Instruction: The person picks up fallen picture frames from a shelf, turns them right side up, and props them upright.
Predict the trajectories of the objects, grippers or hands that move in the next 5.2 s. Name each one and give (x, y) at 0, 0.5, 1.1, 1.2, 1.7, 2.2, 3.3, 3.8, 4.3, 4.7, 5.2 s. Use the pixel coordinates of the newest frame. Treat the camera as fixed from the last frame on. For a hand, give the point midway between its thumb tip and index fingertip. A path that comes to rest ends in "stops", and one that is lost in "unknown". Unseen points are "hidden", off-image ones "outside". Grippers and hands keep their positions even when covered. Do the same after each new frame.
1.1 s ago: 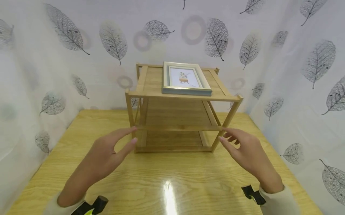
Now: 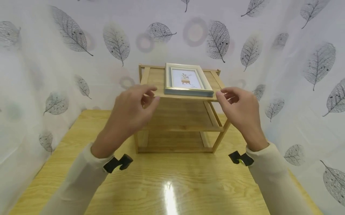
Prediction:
cream and blue picture frame with plant print: (187, 79) (187, 79) (186, 79) (186, 79) (186, 79) (186, 79) (186, 77) (187, 74) (188, 72) (189, 69) (189, 66)
left hand: (157, 94) (161, 82) (160, 83) (160, 82) (168, 83) (166, 86) (164, 85) (164, 81) (166, 81) (169, 79) (174, 73)
right hand: (219, 93) (216, 84) (208, 83) (208, 83) (207, 84) (206, 84) (206, 83) (208, 80) (209, 78) (208, 78) (208, 74)

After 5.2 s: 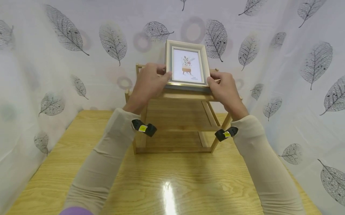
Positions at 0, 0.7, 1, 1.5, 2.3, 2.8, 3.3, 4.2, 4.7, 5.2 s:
cream and blue picture frame with plant print: (187, 66) (188, 62) (188, 59) (188, 56) (188, 53) stops
left hand: (171, 72) (169, 70) (168, 68) (167, 68) (166, 68) (165, 68) (165, 68) (168, 67) stops

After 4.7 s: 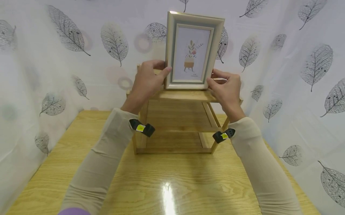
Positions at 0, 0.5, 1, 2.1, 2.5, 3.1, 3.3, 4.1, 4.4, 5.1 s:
left hand: (170, 66) (170, 67) (170, 68) (172, 69) (173, 69) (175, 70) (176, 70) (181, 72) (183, 73) (187, 73)
right hand: (209, 74) (210, 75) (207, 76) (182, 84) (181, 84) (179, 84) (178, 84) (179, 86) (179, 83) (181, 87)

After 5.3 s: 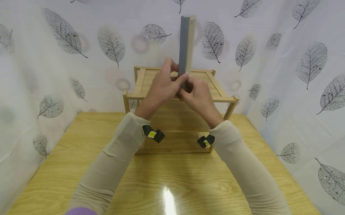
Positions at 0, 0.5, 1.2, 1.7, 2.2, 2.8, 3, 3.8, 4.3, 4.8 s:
left hand: (183, 73) (184, 73) (182, 67) (181, 69) (177, 69) (173, 69) (172, 70) (168, 69) (169, 71) (186, 76)

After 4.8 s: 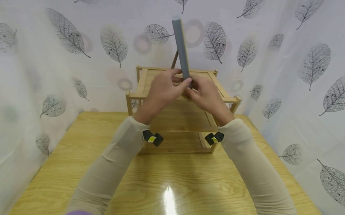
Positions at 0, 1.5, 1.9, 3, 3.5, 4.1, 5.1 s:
left hand: (188, 76) (185, 74) (181, 72) (172, 70) (171, 70) (166, 65) (164, 66)
right hand: (183, 85) (193, 84) (200, 81) (202, 78) (198, 76) (198, 79) (205, 83)

